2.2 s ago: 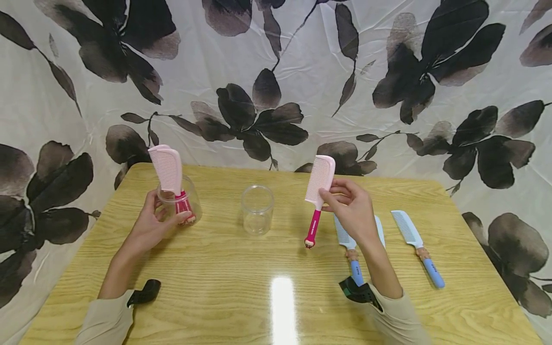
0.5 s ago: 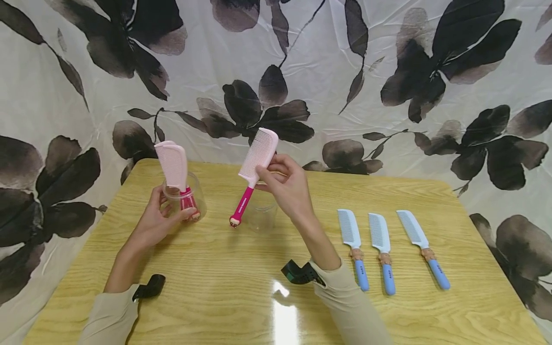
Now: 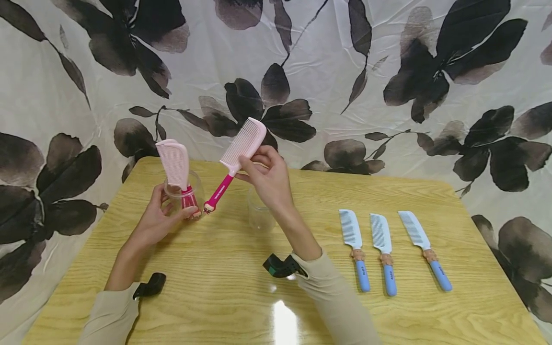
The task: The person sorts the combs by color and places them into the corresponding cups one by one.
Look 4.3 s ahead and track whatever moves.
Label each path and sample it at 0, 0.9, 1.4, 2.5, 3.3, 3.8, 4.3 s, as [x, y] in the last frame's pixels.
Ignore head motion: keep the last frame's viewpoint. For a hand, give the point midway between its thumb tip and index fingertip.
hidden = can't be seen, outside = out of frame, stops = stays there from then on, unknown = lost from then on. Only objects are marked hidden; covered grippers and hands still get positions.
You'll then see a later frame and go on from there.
pink comb with magenta handle: [235, 166] [207, 148] [183, 164] [176, 179] [180, 186] stops
right hand: [236, 156] [209, 142] [181, 153] [172, 164] [181, 180] [190, 186] [201, 194]

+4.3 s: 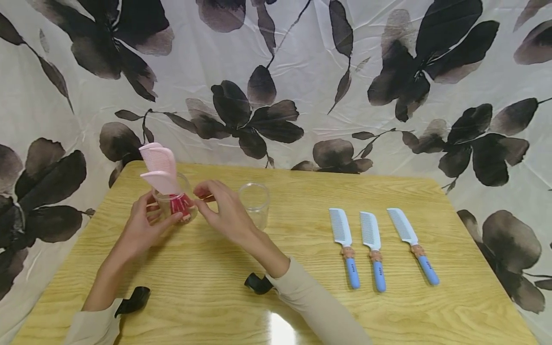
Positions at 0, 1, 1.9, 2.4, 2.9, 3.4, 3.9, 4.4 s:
left hand: [164, 201] [181, 226] [218, 223] [230, 217] [239, 210] [246, 206] stops
right hand: [189, 196] [213, 220] [241, 227] [261, 224] [279, 220] [301, 218] [321, 214] [332, 218]

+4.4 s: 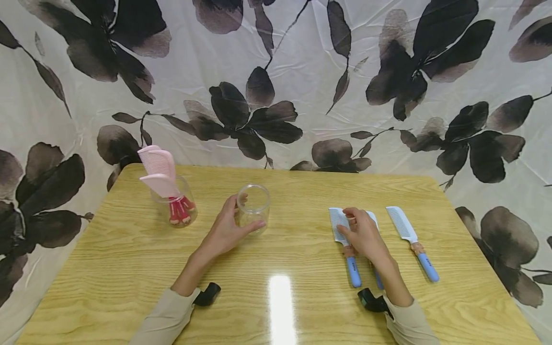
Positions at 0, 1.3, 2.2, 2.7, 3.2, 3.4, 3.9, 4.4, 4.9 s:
light blue comb: [345, 241] [340, 238] [326, 210] [324, 191] [323, 171] [319, 167] [298, 163] [281, 170] [271, 178]
right hand: [332, 218] [330, 213] [326, 191] [329, 175] [333, 160] [331, 157] [312, 152] [291, 158] [277, 166]

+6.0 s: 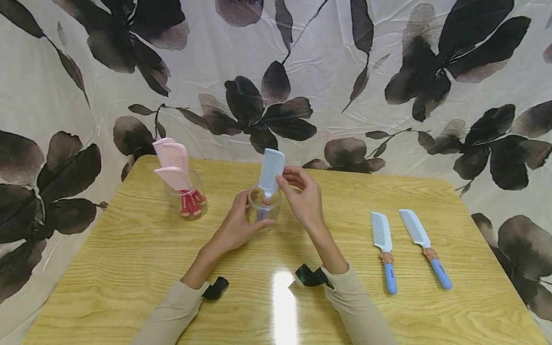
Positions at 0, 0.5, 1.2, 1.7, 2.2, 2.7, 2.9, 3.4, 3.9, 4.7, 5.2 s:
right hand: [272, 174] [285, 178] [311, 187] [330, 195] [349, 201] [366, 210] [372, 214] [373, 223] [375, 222] [380, 215] [379, 212]

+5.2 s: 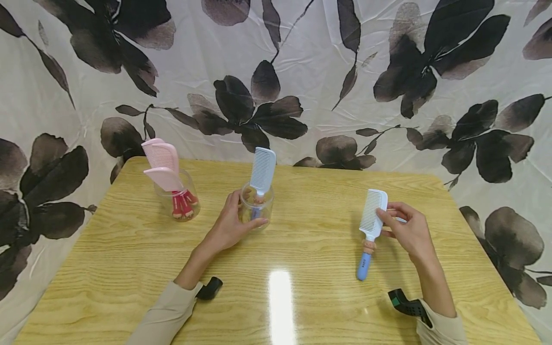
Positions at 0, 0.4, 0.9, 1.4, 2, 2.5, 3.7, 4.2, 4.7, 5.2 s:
light blue comb: [371, 235] [365, 225] [354, 209] [345, 194] [334, 177] [316, 165] [261, 178] [251, 191] [252, 196] [252, 196]
right hand: [370, 208] [367, 201] [361, 186] [355, 172] [347, 157] [331, 146] [267, 160] [251, 171] [265, 174] [292, 180]

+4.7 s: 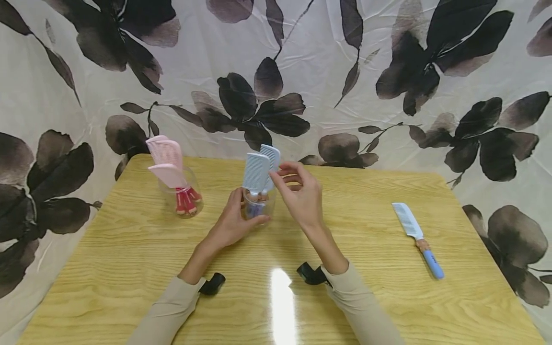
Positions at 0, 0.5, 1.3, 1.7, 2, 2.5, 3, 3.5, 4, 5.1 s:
light blue comb: [417, 237] [417, 237] [417, 237] [417, 237] [417, 237] [417, 237] [417, 237] [411, 223] [415, 226] [413, 208]
right hand: [268, 171] [294, 177] [336, 184] [354, 188] [369, 190] [386, 193] [398, 201] [401, 212] [401, 211] [404, 195]

